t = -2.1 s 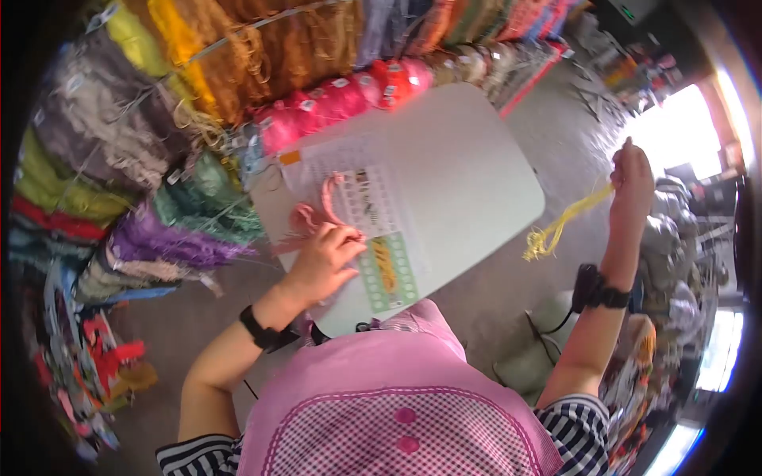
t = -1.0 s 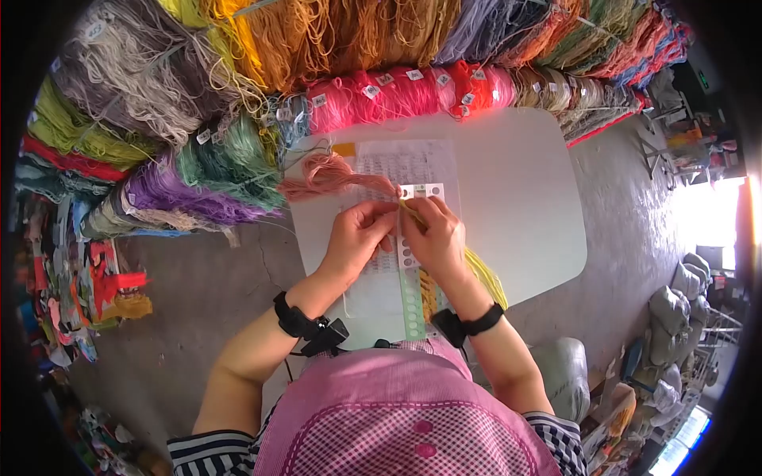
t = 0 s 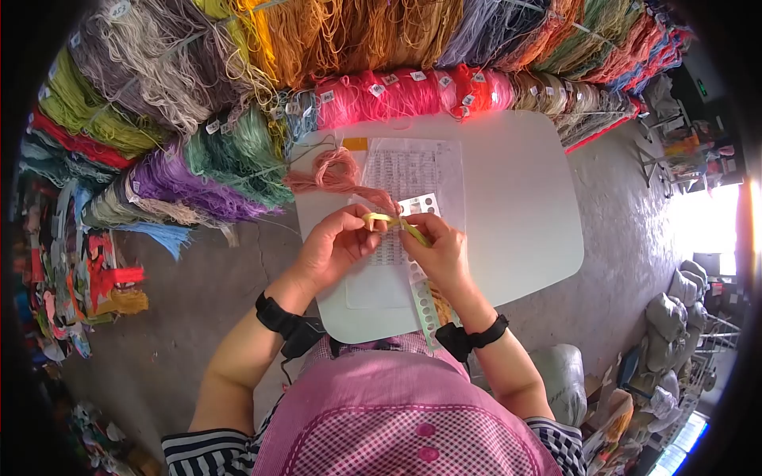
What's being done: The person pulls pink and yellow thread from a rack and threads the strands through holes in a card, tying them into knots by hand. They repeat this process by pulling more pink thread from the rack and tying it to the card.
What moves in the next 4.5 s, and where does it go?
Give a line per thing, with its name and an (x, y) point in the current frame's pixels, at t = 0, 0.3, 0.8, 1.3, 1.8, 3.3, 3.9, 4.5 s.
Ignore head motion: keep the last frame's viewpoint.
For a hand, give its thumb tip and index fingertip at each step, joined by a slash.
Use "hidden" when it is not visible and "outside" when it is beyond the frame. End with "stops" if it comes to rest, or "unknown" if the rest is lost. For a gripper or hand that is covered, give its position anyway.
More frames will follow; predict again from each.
white perforated thread card: (421, 242) (421, 250) (442, 260) (455, 239) (424, 228) (488, 217) stops
yellow thread bundle: (402, 226) (407, 238) (447, 262) (365, 224) (386, 215) (328, 190) stops
left hand: (365, 219)/(376, 212) (397, 246)/(413, 231) (419, 249)/(420, 245) (274, 216)/(295, 211) (381, 226)/(388, 219) unknown
right hand: (406, 236)/(411, 224) (409, 234)/(430, 212) (424, 241)/(441, 216) (453, 227)/(457, 216) (411, 230)/(430, 205) (499, 240)/(508, 222) (514, 249)/(517, 236) (512, 256)/(513, 250)

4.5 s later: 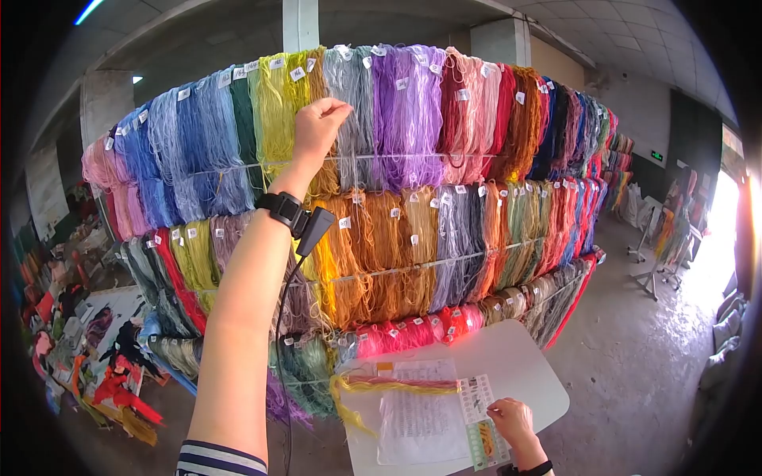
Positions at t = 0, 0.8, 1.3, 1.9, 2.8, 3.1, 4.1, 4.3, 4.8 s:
white perforated thread card: (476, 399) (476, 399) (476, 399) (474, 396) (462, 422) (464, 421) (471, 403) stops
thin gray thread strand: (352, 109) (461, 313) (490, 363) (511, 400) (501, 421) (444, 408) (458, 398) (461, 402) (442, 395)
left hand: (347, 106)/(348, 111) (458, 332)/(458, 332) (403, 388)/(406, 385) (456, 394)/(460, 392) (444, 410)/(446, 413) (434, 405)/(438, 405) (449, 407)/(458, 395) (463, 409)/(469, 387) (413, 390)/(414, 396)
right hand: (490, 413)/(491, 410) (486, 327)/(482, 314) (626, 373)/(624, 372) (473, 389)/(473, 389) (451, 416)/(454, 407) (452, 414)/(454, 406) (459, 405)/(462, 398) (461, 402)/(469, 389) (462, 399)/(465, 388)

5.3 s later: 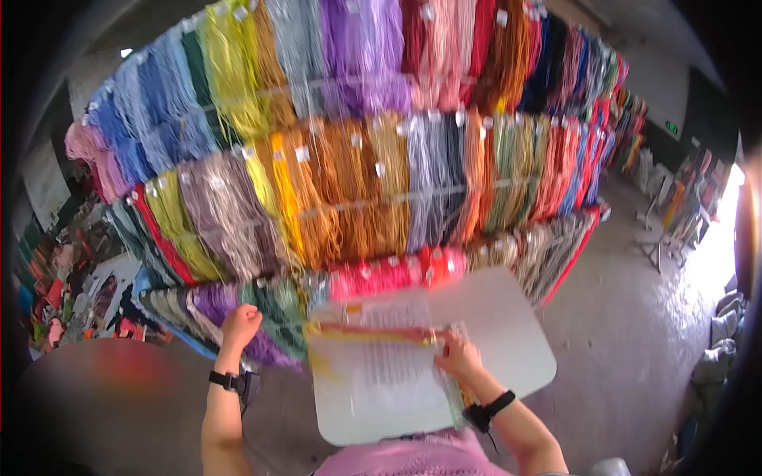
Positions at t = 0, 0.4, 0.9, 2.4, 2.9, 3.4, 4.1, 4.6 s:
white perforated thread card: (451, 347) (458, 322) (484, 317) stops
green perforated card with picture: (462, 399) (490, 377) (520, 352) stops
light pink thread bundle: hidden hidden (447, 19) (472, 17) (523, 170) (587, 311) (553, 265) (552, 261)
left hand: (260, 311)/(258, 313) (317, 160)/(320, 155) (448, 10)/(446, 1) (472, 67)/(467, 86) (443, 60)/(423, 65) (439, 9)/(427, 11) (437, 22)/(427, 22) (444, 16)/(442, 25)
right hand: (439, 358)/(437, 336) (453, 337)/(452, 319) (483, 344)/(475, 318) (501, 39)/(487, 47) (563, 248)/(562, 254) (601, 276)/(598, 282) (569, 242)/(564, 250) (558, 229)/(554, 236)

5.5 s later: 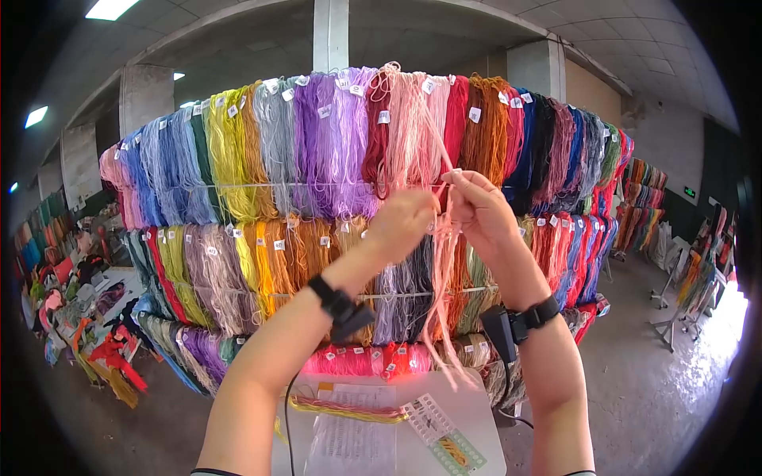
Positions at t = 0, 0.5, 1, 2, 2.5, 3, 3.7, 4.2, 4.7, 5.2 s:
light pink thread bundle: (443, 268) (544, 314) (554, 440) (451, 340) (522, 425) (462, 472) (417, 453) (419, 453) (424, 456) (427, 457)
left hand: (433, 208)/(430, 208) (403, 159)/(398, 162) (396, 118)/(390, 120) (443, 334)/(445, 329) (417, 379)/(420, 373) (453, 397)/(493, 419) (422, 409)/(439, 415) (408, 392)/(439, 406) (424, 413)/(437, 416) (423, 406)/(441, 411)
right hand: (459, 174)/(445, 178) (574, 374)/(574, 377) (594, 398)/(591, 401) (469, 278)/(455, 280) (574, 422)/(576, 424) (477, 430)/(463, 425) (432, 430)/(429, 424) (435, 424)/(426, 420) (438, 426)/(434, 425) (438, 421)/(434, 425)

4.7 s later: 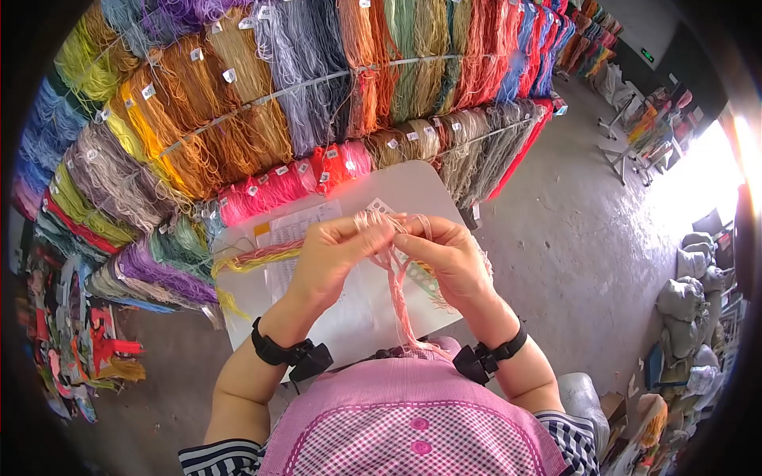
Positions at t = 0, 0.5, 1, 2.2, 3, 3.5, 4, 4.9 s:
left hand: (376, 223)/(396, 224) (370, 212)/(400, 214) (361, 207)/(390, 212) (378, 230)/(389, 219) (367, 209)/(389, 208) (376, 214)/(397, 214) (372, 209)/(396, 211) (372, 216)/(397, 211)
right hand: (402, 239)/(396, 238) (400, 232)/(395, 238) (405, 227)/(396, 224) (403, 237)/(395, 234) (397, 232)/(386, 221) (404, 228)/(389, 221) (393, 239)/(381, 231) (407, 244)/(399, 237)

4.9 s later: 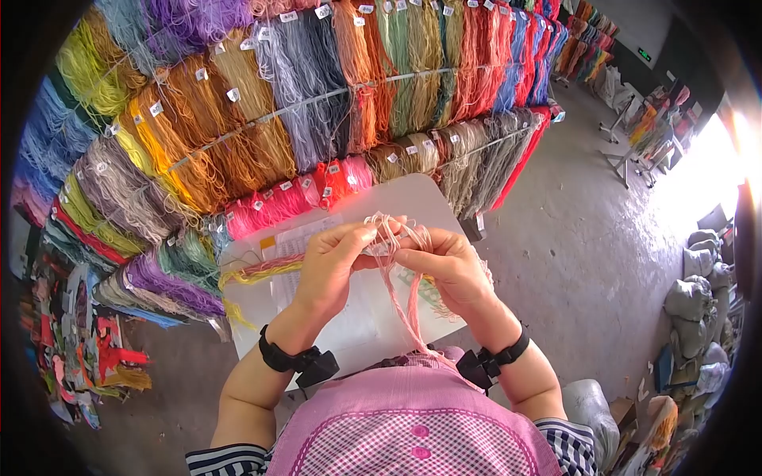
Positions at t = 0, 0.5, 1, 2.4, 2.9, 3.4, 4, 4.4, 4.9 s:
white perforated thread card: hidden hidden hidden (386, 234) (382, 276) (381, 289) (381, 290) (382, 287) (374, 268)
green perforated card with picture: (427, 290) (427, 290) (427, 290) (427, 290) (400, 307) (396, 319) stops
light pink thread bundle: (404, 297) (406, 296) (399, 292) (508, 212) (427, 223) (416, 260) stops
left hand: (368, 227)/(392, 222) (366, 223)/(390, 223) (345, 206)/(383, 207) (369, 242)/(372, 248) (359, 263)/(357, 256) (356, 275)/(357, 266) (352, 271)/(355, 271) (328, 265)/(336, 270) (358, 282)/(366, 268)
right hand: (402, 253)/(395, 247) (404, 249)/(396, 242) (384, 241)/(375, 241) (437, 212)/(434, 208) (371, 230)/(372, 230) (365, 268)/(370, 266) (361, 274)/(367, 260) (364, 271)/(368, 258) (359, 279)/(367, 251)

